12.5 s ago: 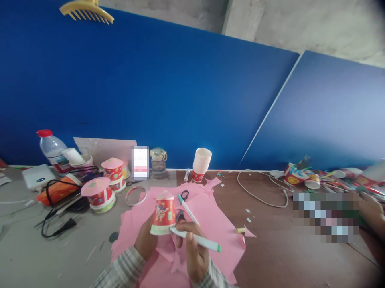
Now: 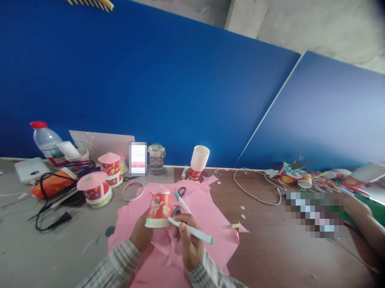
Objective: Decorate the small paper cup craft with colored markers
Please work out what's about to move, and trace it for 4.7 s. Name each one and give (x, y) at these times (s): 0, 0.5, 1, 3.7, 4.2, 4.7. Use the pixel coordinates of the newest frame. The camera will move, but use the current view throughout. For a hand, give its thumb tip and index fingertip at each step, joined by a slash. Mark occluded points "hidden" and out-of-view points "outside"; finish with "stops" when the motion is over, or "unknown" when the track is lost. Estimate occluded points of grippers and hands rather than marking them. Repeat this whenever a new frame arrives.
white marker with green end: (191, 230) (191, 230) (190, 235) (194, 222) (180, 238) (177, 239)
right hand: (182, 223)/(174, 221) (181, 224)/(173, 221) (181, 229)/(171, 228) (189, 215)/(181, 206) (171, 222)/(171, 211) (173, 220)/(169, 217)

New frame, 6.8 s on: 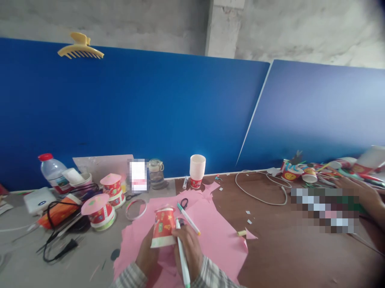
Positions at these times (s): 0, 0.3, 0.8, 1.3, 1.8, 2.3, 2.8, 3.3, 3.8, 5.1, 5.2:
white marker with green end: (182, 256) (181, 258) (190, 257) (193, 255) (194, 252) (194, 251) (193, 249) stops
right hand: (177, 239)/(172, 233) (174, 240)/(168, 237) (179, 254)/(175, 233) (189, 252)/(175, 239) (182, 240)/(176, 236) (181, 239)/(177, 234) (182, 239)/(178, 235) stops

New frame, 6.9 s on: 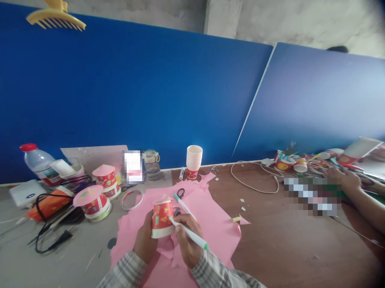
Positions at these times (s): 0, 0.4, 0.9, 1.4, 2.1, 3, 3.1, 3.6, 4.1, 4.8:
right hand: (179, 223)/(174, 223) (179, 224)/(174, 223) (176, 225)/(172, 223) (178, 225)/(173, 223) (178, 227)/(173, 226) (178, 229)/(173, 228) stops

